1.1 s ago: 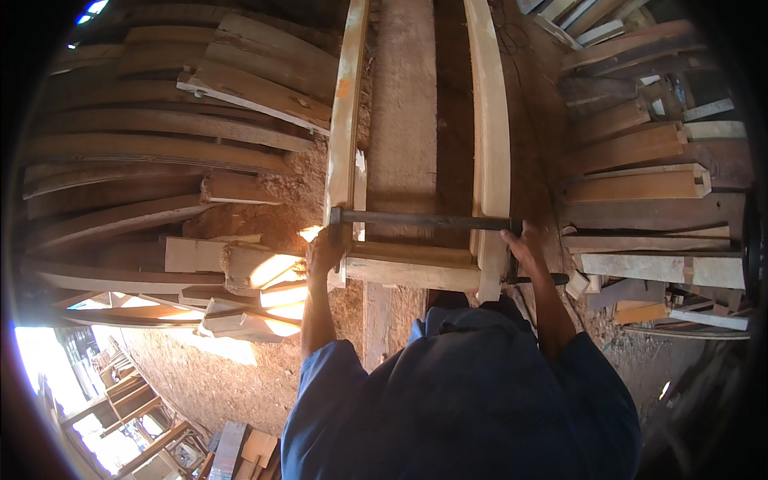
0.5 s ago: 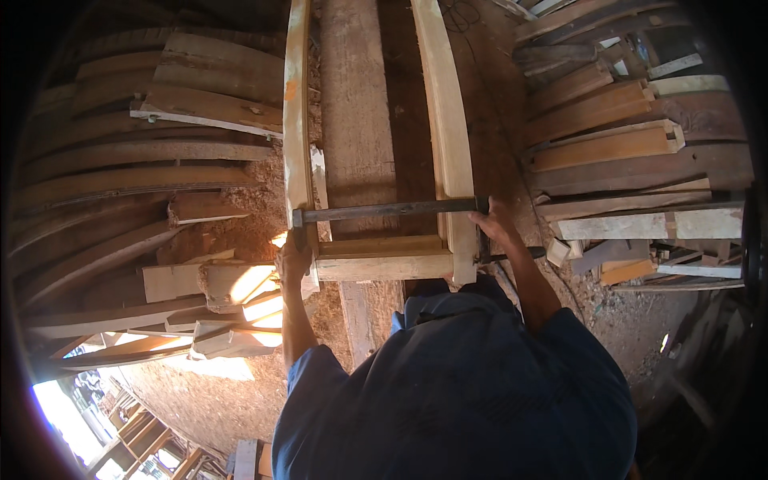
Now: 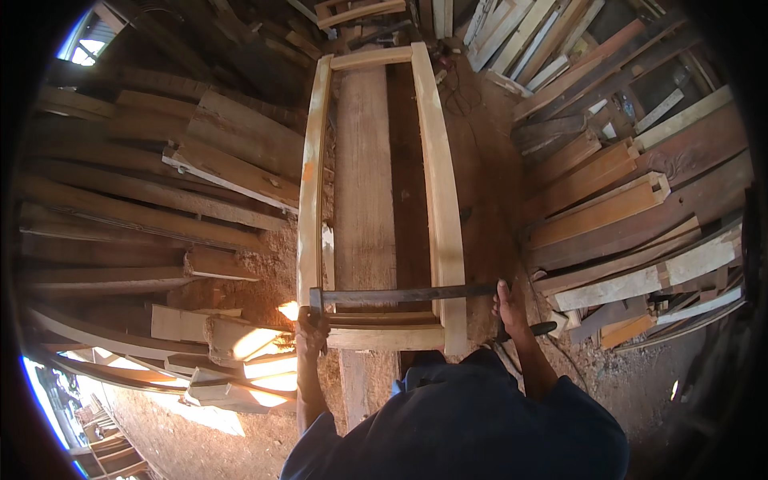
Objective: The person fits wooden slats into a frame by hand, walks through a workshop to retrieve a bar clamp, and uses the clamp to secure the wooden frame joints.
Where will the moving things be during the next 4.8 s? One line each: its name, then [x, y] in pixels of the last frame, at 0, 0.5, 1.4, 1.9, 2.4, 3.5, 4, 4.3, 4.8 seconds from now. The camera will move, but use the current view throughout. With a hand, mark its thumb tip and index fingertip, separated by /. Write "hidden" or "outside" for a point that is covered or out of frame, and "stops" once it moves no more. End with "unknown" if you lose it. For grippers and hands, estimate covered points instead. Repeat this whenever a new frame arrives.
dark metal bar clamp: [410, 294] [502, 311] [602, 294] [581, 173] [549, 151] [554, 133] hidden hidden hidden
left hand: [325, 314]/[318, 314] [413, 325]/[400, 323] [501, 283]/[495, 280] [470, 212]/[452, 191] [437, 236]/[404, 226] [366, 179]/[351, 187] [314, 102]/[299, 107] [314, 95]/[308, 106] [314, 98]/[308, 109]
right hand: [500, 283]/[498, 284] [555, 302]/[565, 292] [650, 303]/[646, 303] [592, 179]/[592, 183] [557, 159]/[560, 163] [491, 110]/[493, 105] [424, 60]/[426, 54] stops

